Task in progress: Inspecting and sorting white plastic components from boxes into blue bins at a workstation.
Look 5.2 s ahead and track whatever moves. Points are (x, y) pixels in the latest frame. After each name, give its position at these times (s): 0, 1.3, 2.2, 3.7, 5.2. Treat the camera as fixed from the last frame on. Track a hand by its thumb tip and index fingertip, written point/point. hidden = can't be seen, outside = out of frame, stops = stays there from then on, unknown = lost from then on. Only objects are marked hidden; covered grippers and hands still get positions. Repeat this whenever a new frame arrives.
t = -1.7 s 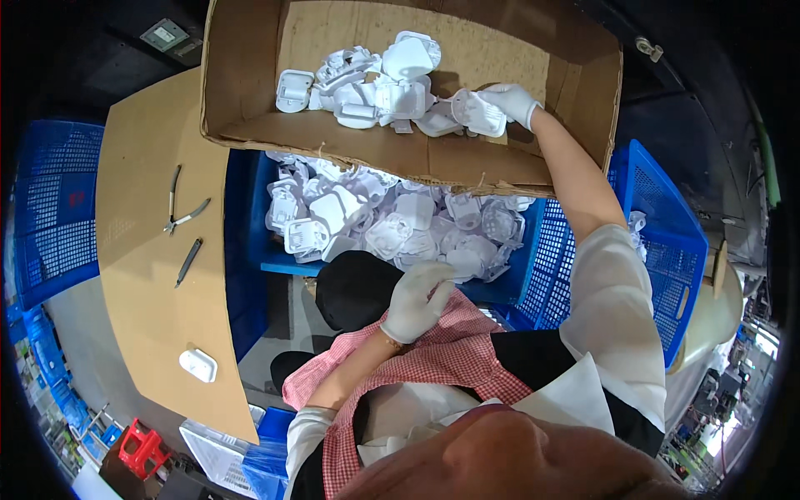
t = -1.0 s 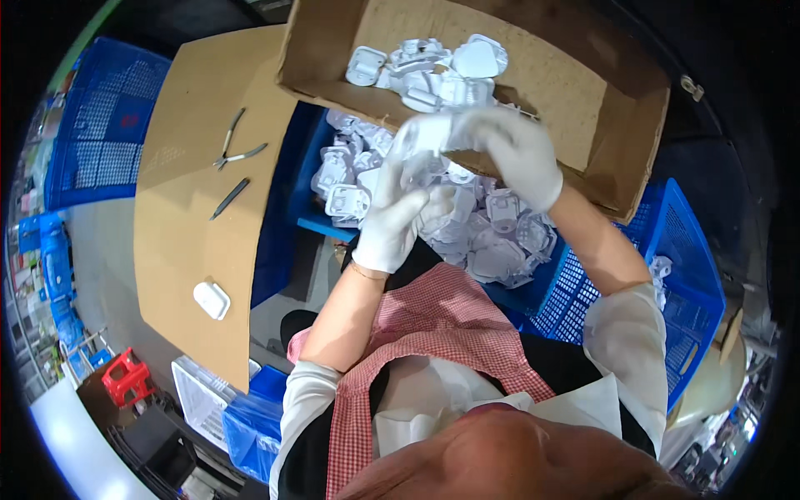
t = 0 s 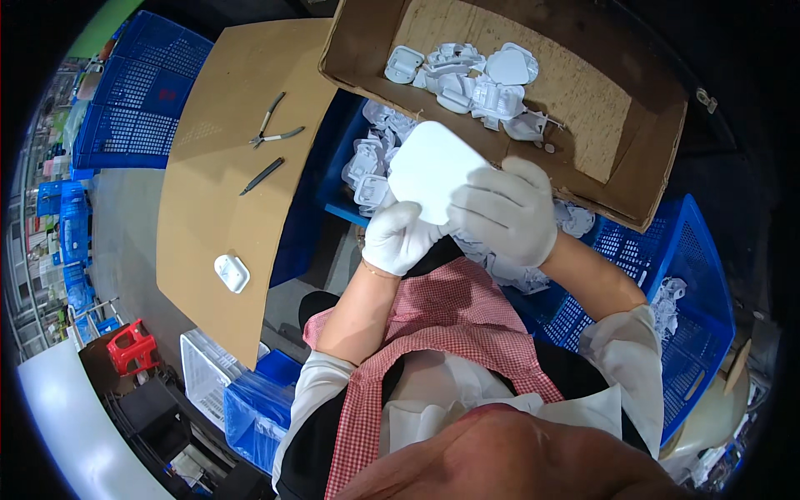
white plastic component: (436, 171) (428, 178) (220, 237) stops
white plastic component: (525, 126) (525, 126) (525, 114) (415, 189) (223, 224)
white plastic component: (498, 100) (498, 100) (498, 100) (498, 100) (465, 76)
left hand: (414, 206)/(434, 153) (426, 199)/(422, 167) (249, 218)/(216, 218) (408, 206)/(389, 201) (267, 207)/(229, 201)
right hand: (472, 224)/(456, 211) (451, 180)/(446, 197) (530, 114)/(526, 118) (444, 221)/(449, 214) (466, 77)/(469, 72)

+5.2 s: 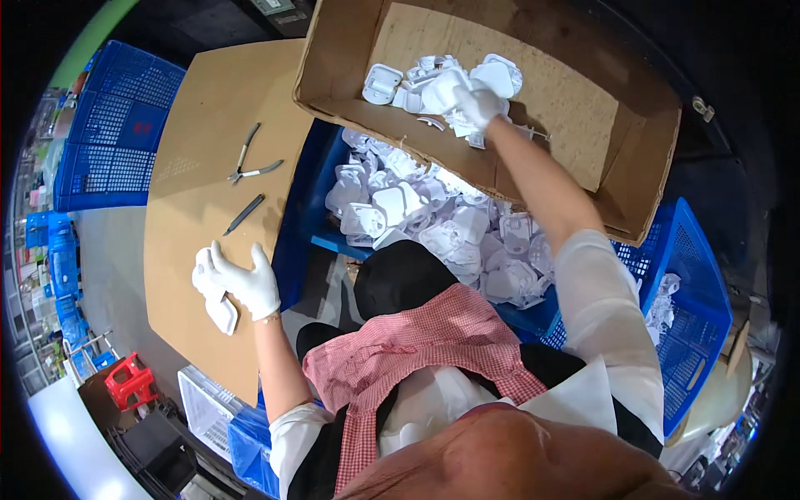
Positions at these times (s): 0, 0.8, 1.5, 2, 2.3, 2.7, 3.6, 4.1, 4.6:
white plastic component: (446, 91) (407, 191) hidden hidden hidden hidden hidden hidden hidden
bunch of white plastic components: (426, 75) (426, 75) (426, 75) (420, 87) (419, 90) (473, 69) (712, 316) hidden hidden
thin white plastic sprue: (538, 134) (538, 134) (538, 134) (538, 134) (538, 134) (538, 134) (538, 134) (530, 132) (707, 219)
left hand: (251, 248)/(212, 245) (375, 184)/(388, 157) (450, 259)/(445, 241) (444, 255)/(441, 249) (448, 255)/(441, 253) (447, 252)/(440, 251) (440, 253)/(436, 255) (440, 250)/(437, 251) (445, 256)/(441, 253)
right hand: (448, 93)/(449, 87) (420, 179)/(400, 145) (660, 235)/(679, 204) (432, 97)/(415, 72) (421, 102)/(417, 87) (492, 69)/(491, 50) (711, 323)/(721, 325) (532, 133)/(541, 120) (718, 221)/(722, 199)

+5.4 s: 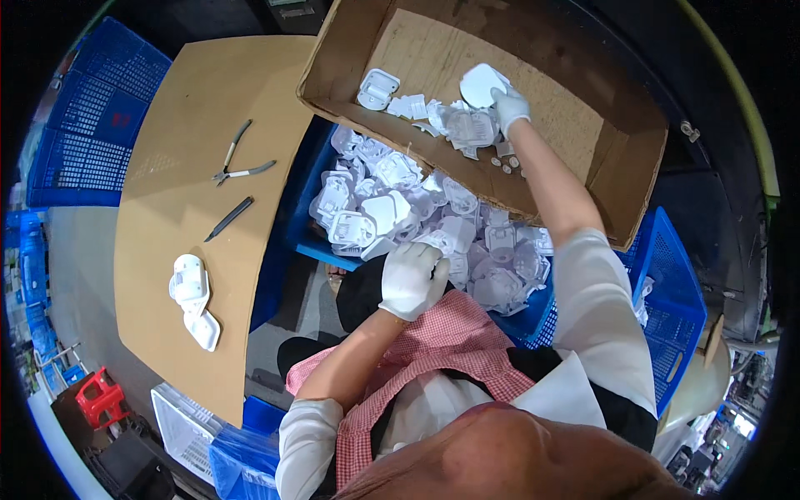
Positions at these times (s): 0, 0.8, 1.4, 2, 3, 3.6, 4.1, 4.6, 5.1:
white plastic component: (482, 86) (386, 216) (252, 248) (207, 261) stops
cluster of white plastic components: (471, 125) (471, 125) (471, 125) (471, 125) (479, 131) (569, 116) (624, 155) (706, 247) (593, 321)
left hand: (443, 262)/(439, 259) (386, 246)/(357, 185) (418, 289)/(410, 248) (219, 285)/(214, 276) (410, 299)/(404, 274) (425, 300)/(427, 279) (420, 295)/(423, 279) (417, 291)/(420, 280) (478, 307)/(465, 241)
right hand: (487, 90)/(490, 91) (440, 189)/(412, 191) (363, 268)/(369, 218) (504, 116)/(511, 111) (464, 142)/(465, 127) (570, 112)/(551, 106) (600, 136)/(565, 126) (655, 229)/(678, 216) (555, 270)/(538, 256)

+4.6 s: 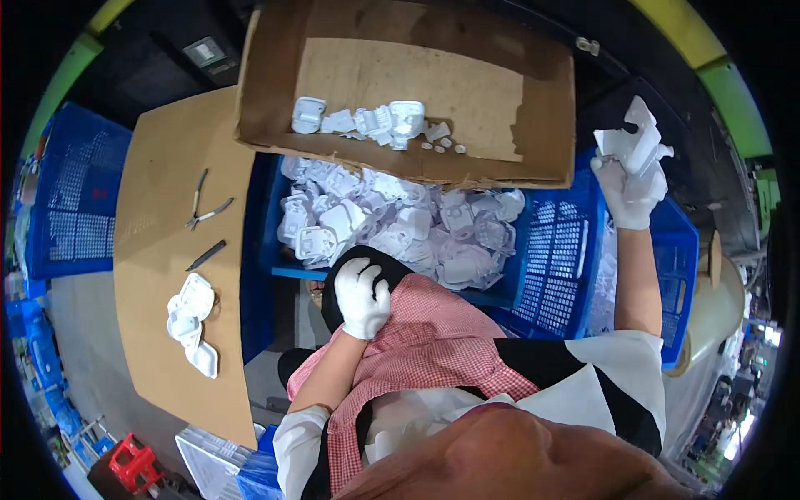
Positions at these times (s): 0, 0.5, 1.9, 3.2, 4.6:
cluster of white plastic components: (634, 141) (475, 239) hidden hidden hidden
white plastic component: (406, 119) (406, 119) (406, 119) (406, 119) (386, 124)
small white plastic fragment: hidden hidden (480, 143) (392, 220) hidden
left hand: (378, 281)/(376, 269) (412, 271)/(396, 219) (438, 164)/(469, 148) (378, 229)/(380, 209) (333, 260)/(322, 248)
right hand: (589, 153)/(609, 132) (483, 220)/(466, 213) (646, 220)/(654, 214) (405, 199)/(394, 183) (369, 116)/(371, 111)

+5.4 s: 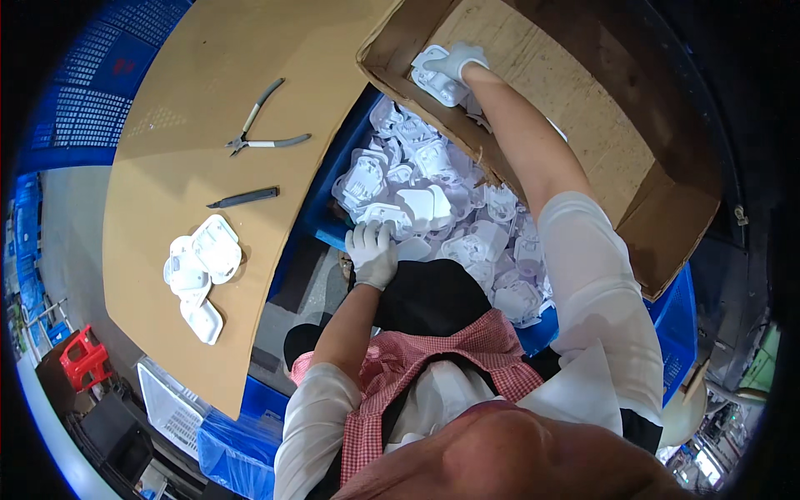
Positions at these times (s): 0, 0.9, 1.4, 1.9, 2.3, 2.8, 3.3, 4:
white plastic component: (438, 75) (575, 96) (654, 375) hidden hidden hidden hidden hidden
white plastic component: hidden (543, 139) (543, 139) (538, 134) (547, 119) (596, 127) (619, 173) (461, 367)
left hand: (389, 240)/(388, 224) (388, 236)/(386, 221) (387, 239)/(349, 219) (386, 258)/(347, 216) (389, 260)/(347, 216) (387, 257)/(345, 214) (384, 248)/(341, 210) (445, 364)/(415, 351)
right hand: (427, 69)/(457, 51) (580, 130)/(575, 105) (678, 361)/(689, 364) (542, 136)/(549, 129) (559, 118)/(555, 115) (614, 144)/(613, 127) (646, 209)/(626, 175) (497, 349)/(501, 372)

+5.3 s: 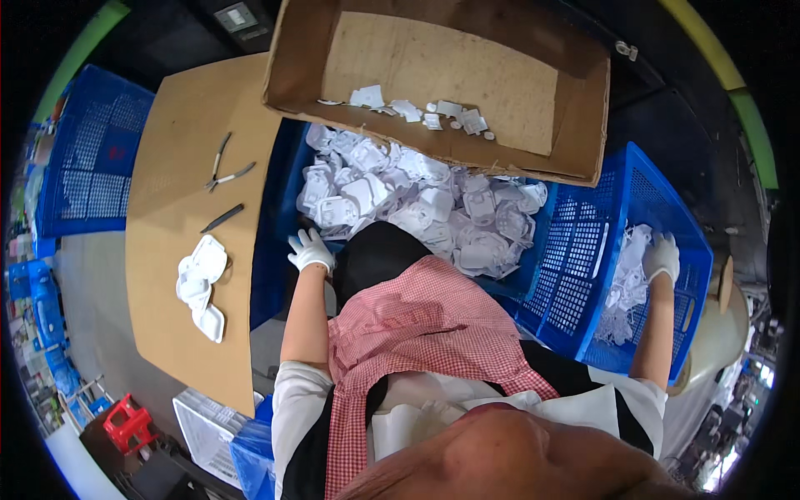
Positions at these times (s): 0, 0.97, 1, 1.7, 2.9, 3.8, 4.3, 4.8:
handful of white plastic scraps: (450, 116) (450, 116) (450, 116) (446, 112) (405, 110) (334, 228) (385, 284) (684, 272)
right hand: (656, 230)/(659, 223) (478, 129)/(476, 115) (474, 130)/(475, 119) (444, 111)/(447, 110) (406, 112)/(415, 107) (342, 221)/(347, 213) (397, 254)/(393, 250) (673, 271)/(680, 270)

